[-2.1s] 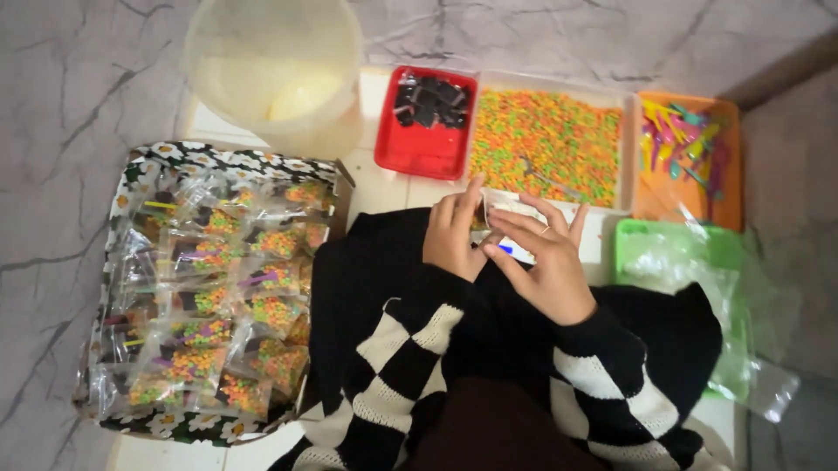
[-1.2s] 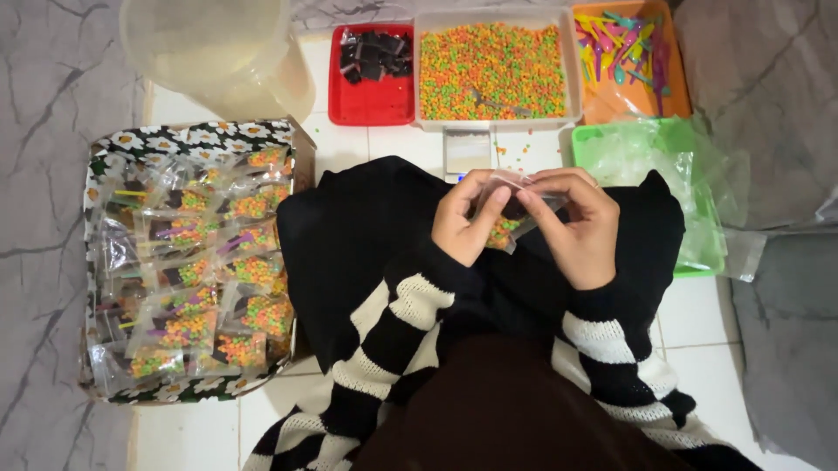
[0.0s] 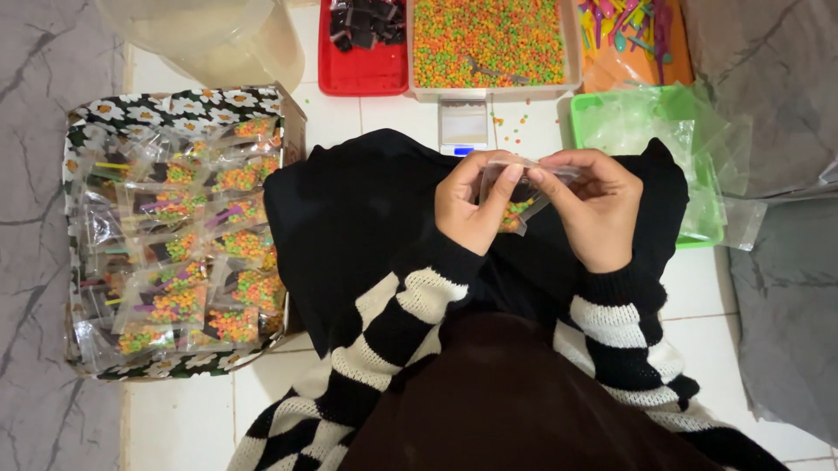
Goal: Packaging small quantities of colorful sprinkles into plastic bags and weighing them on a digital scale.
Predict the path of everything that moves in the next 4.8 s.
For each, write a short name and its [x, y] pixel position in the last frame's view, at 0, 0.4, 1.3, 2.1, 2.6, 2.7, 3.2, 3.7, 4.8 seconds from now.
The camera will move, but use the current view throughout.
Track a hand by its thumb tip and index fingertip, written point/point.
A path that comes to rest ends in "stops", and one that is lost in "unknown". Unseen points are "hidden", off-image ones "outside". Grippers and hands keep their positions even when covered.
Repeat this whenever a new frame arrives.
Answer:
clear plastic bag of sprinkles: [520, 198] [504, 203] [225, 268] [250, 250] stops
left hand: [520, 172]/[520, 164] [510, 170]/[509, 166] [187, 276]/[192, 276] [251, 258]/[214, 261] [246, 245]/[182, 254] [256, 227]/[197, 229] [381, 170]/[346, 147] [456, 150]/[440, 125] [626, 232]/[643, 211]
right hand: [526, 173]/[543, 163] [513, 174]/[528, 161] [401, 229]/[389, 199] [432, 202]/[426, 185] [453, 191]/[446, 178] [464, 190]/[457, 175] [571, 166]/[562, 155] [700, 151]/[699, 137] [742, 392]/[732, 388]

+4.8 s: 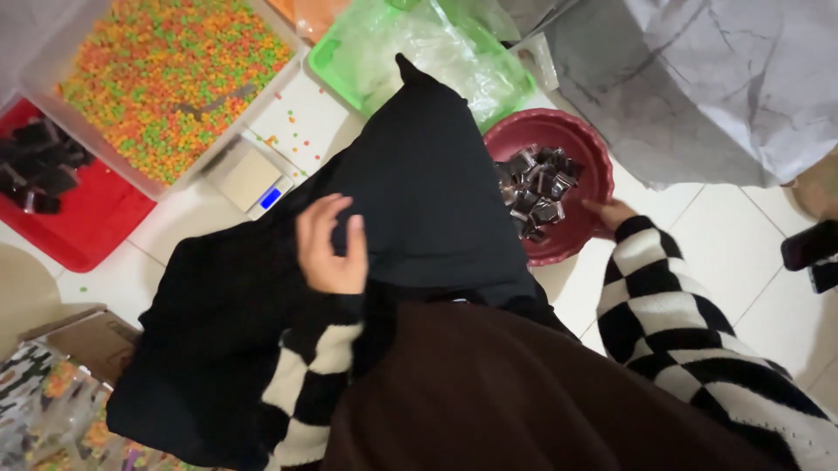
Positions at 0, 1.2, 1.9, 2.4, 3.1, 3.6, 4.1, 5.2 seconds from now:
maroon plastic bowl: [545, 187] [159, 86] outside outside outside [389, 120] [568, 235] [569, 227]
pile of dark chocolate sachets: [537, 190] [177, 92] [35, 168] [10, 212] [18, 213] stops
left hand: [359, 223]/[348, 200] [87, 390]/[73, 381] [71, 395]/[50, 393] [72, 393]/[47, 394] [77, 392]/[54, 392] [91, 390]/[78, 384] [99, 375]/[87, 366] [110, 351]/[106, 341]
right hand: [587, 203]/[583, 201] [221, 34]/[216, 28] outside outside outside [458, 130]/[453, 128] [604, 273]/[607, 263] [615, 183]/[631, 170]

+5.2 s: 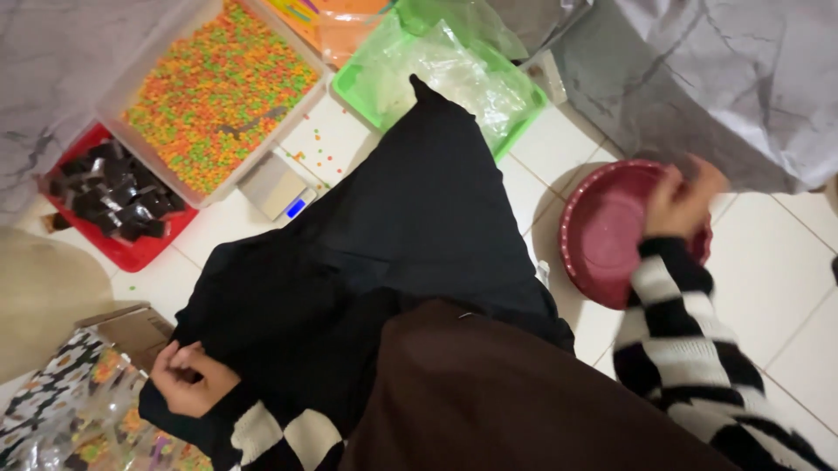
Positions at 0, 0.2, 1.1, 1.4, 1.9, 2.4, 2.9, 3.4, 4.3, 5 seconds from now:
clear plastic zip bag: [542, 77] [540, 83] [365, 147] [363, 150] [323, 161] [340, 166] [314, 156] [299, 179] [263, 193] [183, 221]
metal spoon: [249, 123] [249, 123] [249, 123] [249, 123] [249, 123] [249, 123] [249, 123] [249, 123] [249, 123] [223, 143]
small yellow plastic spoon: hidden hidden hidden hidden hidden hidden hidden [255, 13] hidden [129, 240]
left hand: [176, 354]/[172, 345] [174, 356]/[172, 348] [280, 230]/[281, 210] [308, 219]/[290, 203] [284, 209]/[270, 190] [325, 194]/[276, 128] [293, 160]/[211, 118] [265, 184]/[184, 159] [244, 218]/[152, 195] [162, 229]/[96, 235]
right hand: [668, 173]/[686, 159] [549, 115]/[572, 95] [364, 149]/[367, 143] [319, 168]/[342, 117] [309, 185]/[305, 178] [318, 159]/[304, 147] [263, 48]/[263, 45] [270, 27]/[270, 24] [205, 216]/[200, 219] [234, 123]/[240, 125]

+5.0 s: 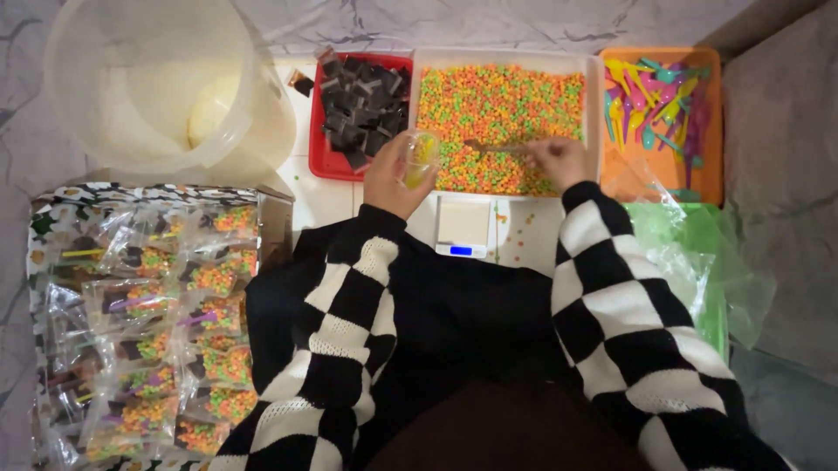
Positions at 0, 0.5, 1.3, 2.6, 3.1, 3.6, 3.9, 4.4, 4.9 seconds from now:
clear plastic zip bag: [419, 160] [435, 147] [468, 124] [452, 122] [440, 117] [447, 118] [461, 113] [444, 117] [452, 114]
metal spoon: [501, 148] [539, 103] [519, 95] [493, 90] [497, 140] [531, 91] [509, 86] [508, 144] [537, 83]
small yellow plastic spoon: [420, 157] [437, 146] [464, 127] hidden [441, 113] [448, 117] [448, 116] [448, 115] [455, 113]
left hand: [441, 172]/[413, 135] [448, 167]/[429, 121] [475, 146]/[460, 97] [465, 138]/[434, 95] [451, 135]/[425, 101] [461, 136]/[435, 96] [473, 134]/[444, 89] [459, 136]/[435, 103] [464, 134]/[447, 101]
right hand: [528, 148]/[528, 152] [556, 98]/[553, 105] [553, 74]/[552, 78] [526, 75]/[526, 76] [519, 130]/[512, 141] [596, 82]/[584, 86] [549, 69]/[546, 74] [539, 135]/[533, 137] [604, 67]/[589, 75]

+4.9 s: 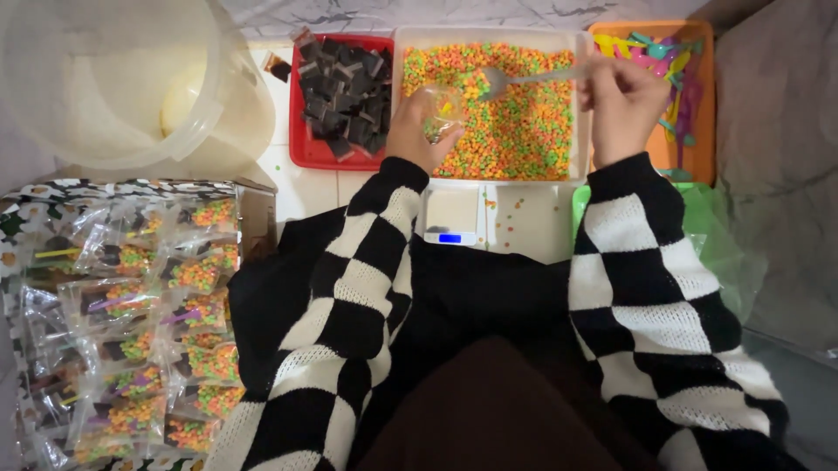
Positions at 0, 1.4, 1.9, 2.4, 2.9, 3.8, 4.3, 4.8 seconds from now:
clear plastic zip bag: [441, 114] [477, 207] [459, 198] [459, 198] [459, 198] [445, 211] [309, 145] [303, 141]
metal spoon: [530, 79] [500, 133] stops
small yellow plastic spoon: [445, 110] hidden hidden hidden hidden hidden [308, 135] [300, 130]
left hand: [455, 132]/[437, 98] [430, 256]/[403, 218] [425, 251]/[409, 220] [419, 247]/[403, 217] [419, 247]/[403, 216] [458, 249]/[434, 183] [340, 150]/[279, 117] [334, 143]/[270, 116]
right hand: [600, 63]/[584, 71] [508, 205]/[511, 202] [503, 205]/[503, 193] [531, 203]/[528, 190] [516, 205]/[516, 194] [460, 225]/[461, 219] [366, 163]/[358, 154] [351, 156]/[365, 151]

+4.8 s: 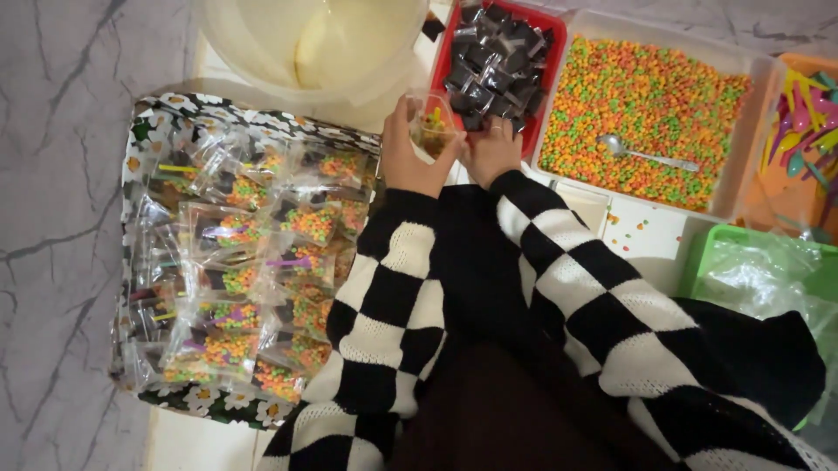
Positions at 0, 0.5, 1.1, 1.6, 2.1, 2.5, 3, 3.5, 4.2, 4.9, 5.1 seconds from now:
clear plastic zip bag: [433, 128] [437, 129] [570, 201] [590, 294] [673, 357] [682, 375] [665, 371] [566, 339] [171, 234] [143, 276] [143, 276]
single dark chocolate sachet: hidden [494, 115] [588, 197] [600, 281] [680, 357] [687, 381] [610, 361] [546, 343] [144, 235] hidden hidden
left hand: [467, 138]/[409, 95] [469, 142]/[410, 96] [571, 214]/[575, 150] [620, 319]/[610, 255] [674, 338]/[666, 323] [699, 368]/[696, 358] [698, 374]/[698, 366] [567, 358]/[573, 353] [120, 248]/[122, 247] [142, 301]/[109, 311] [187, 225]/[125, 233]
right hand: [462, 143]/[475, 140] [470, 124]/[477, 133] [582, 231]/[589, 208] [624, 300]/[626, 298] [698, 346]/[739, 361] [693, 364]/[741, 362] [676, 357]/[714, 357] [592, 334]/[607, 315] [541, 327]/[549, 288] [595, 299]/[612, 269] [764, 281]/[783, 262]

